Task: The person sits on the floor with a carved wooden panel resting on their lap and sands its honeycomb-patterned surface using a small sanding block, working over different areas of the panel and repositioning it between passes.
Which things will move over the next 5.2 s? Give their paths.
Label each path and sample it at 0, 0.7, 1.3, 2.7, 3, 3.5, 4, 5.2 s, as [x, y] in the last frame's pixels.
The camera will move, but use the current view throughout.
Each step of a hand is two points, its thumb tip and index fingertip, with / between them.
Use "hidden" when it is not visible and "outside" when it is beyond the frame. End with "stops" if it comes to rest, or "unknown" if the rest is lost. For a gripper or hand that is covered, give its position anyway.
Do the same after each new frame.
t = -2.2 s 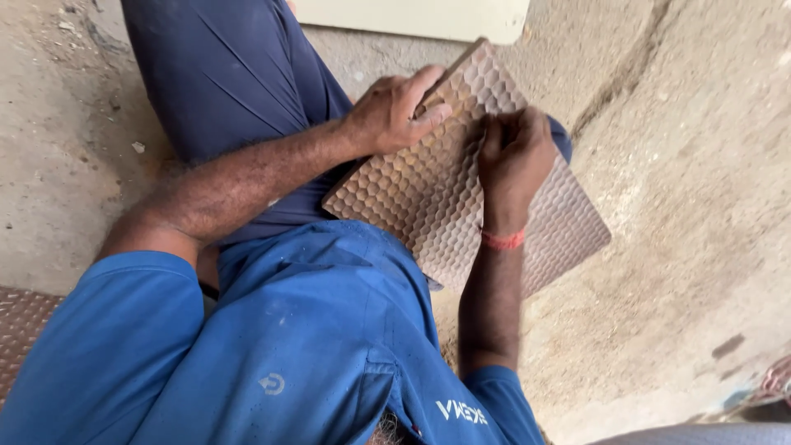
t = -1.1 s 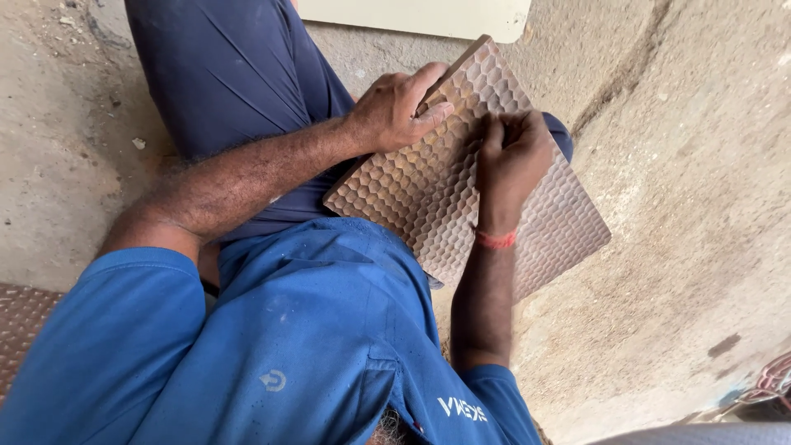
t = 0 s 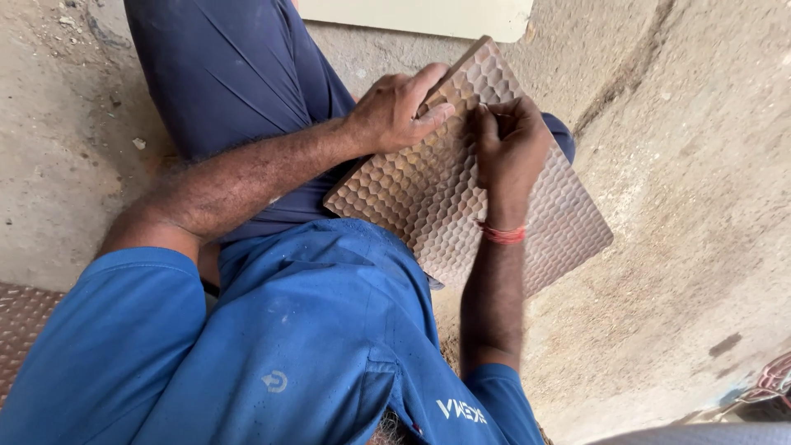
folded piece of sandpaper: [497, 116] [496, 108] [506, 113] [511, 106] [504, 108] [496, 101] [505, 98] [512, 110]
right hand: [488, 106]/[494, 111] [485, 106]/[498, 115] [492, 106]/[501, 118] [493, 105]/[505, 124] [487, 103]/[495, 115] [487, 89]/[496, 103] [487, 91]/[493, 105] [503, 99]/[507, 110]

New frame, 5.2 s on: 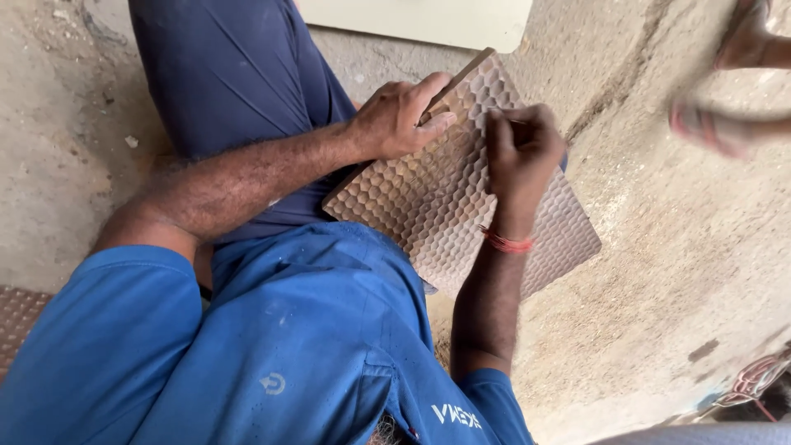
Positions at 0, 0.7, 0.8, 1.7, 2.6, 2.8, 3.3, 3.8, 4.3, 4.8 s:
folded piece of sandpaper: [510, 122] [494, 104] [490, 101] [480, 109] [502, 107] [496, 94] [482, 95] stops
right hand: [503, 111]/[506, 122] [483, 96]/[489, 105] [480, 89]/[488, 103] [470, 94]/[483, 108] [476, 100]/[484, 110] [483, 82]/[489, 92] [463, 83]/[474, 90] [470, 87]/[485, 94] [468, 87]/[481, 93] [462, 90]/[475, 99]

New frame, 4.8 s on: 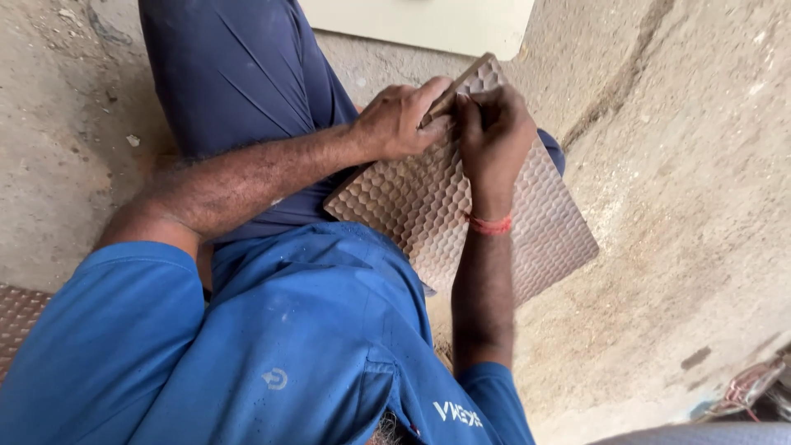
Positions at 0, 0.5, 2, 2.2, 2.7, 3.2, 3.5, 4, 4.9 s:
folded piece of sandpaper: [478, 104] [508, 70] [521, 63] [488, 84] [487, 87] [488, 92] [485, 91] [487, 97] [497, 89]
left hand: [445, 121]/[445, 95] [452, 124]/[449, 89] [450, 125]/[447, 97] [449, 122]/[444, 90] [440, 139]/[457, 87] [443, 136]/[457, 84] [443, 138]/[455, 85] [439, 138]/[453, 86] [434, 138]/[449, 93]
right hand: [463, 96]/[476, 105] [501, 63]/[495, 75] [506, 48]/[504, 60] [475, 73]/[481, 80] [469, 77]/[474, 81] [467, 92]/[471, 95] [463, 90]/[466, 94] [464, 86]/[465, 92] [477, 78]/[482, 87]

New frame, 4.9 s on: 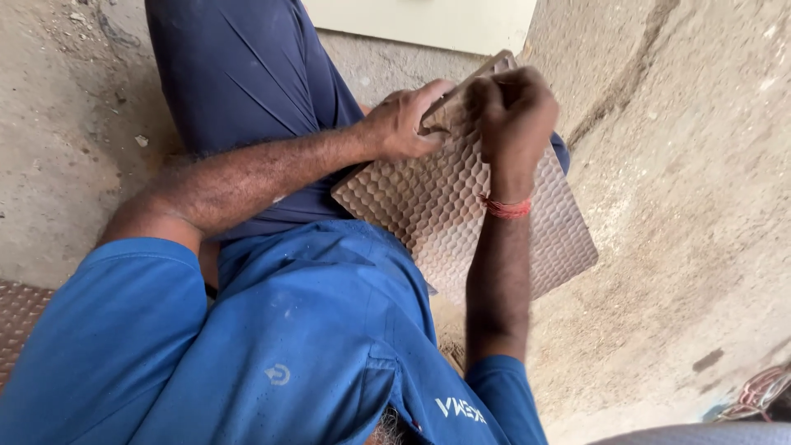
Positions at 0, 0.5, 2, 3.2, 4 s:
honeycomb-carved wooden panel: [468, 180] [468, 183] [467, 193] [567, 181] [567, 181]
folded piece of sandpaper: [502, 90] [483, 104] [499, 170] [389, 79] [393, 68]
left hand: [439, 140]/[455, 96] [444, 138]/[454, 99] [451, 133]/[450, 65] [419, 104]/[405, 69] [422, 91]/[409, 60]
right hand: [482, 80]/[487, 89] [479, 83]/[480, 93] [493, 152]/[501, 153] [471, 195]/[489, 189] [500, 166]/[499, 130]

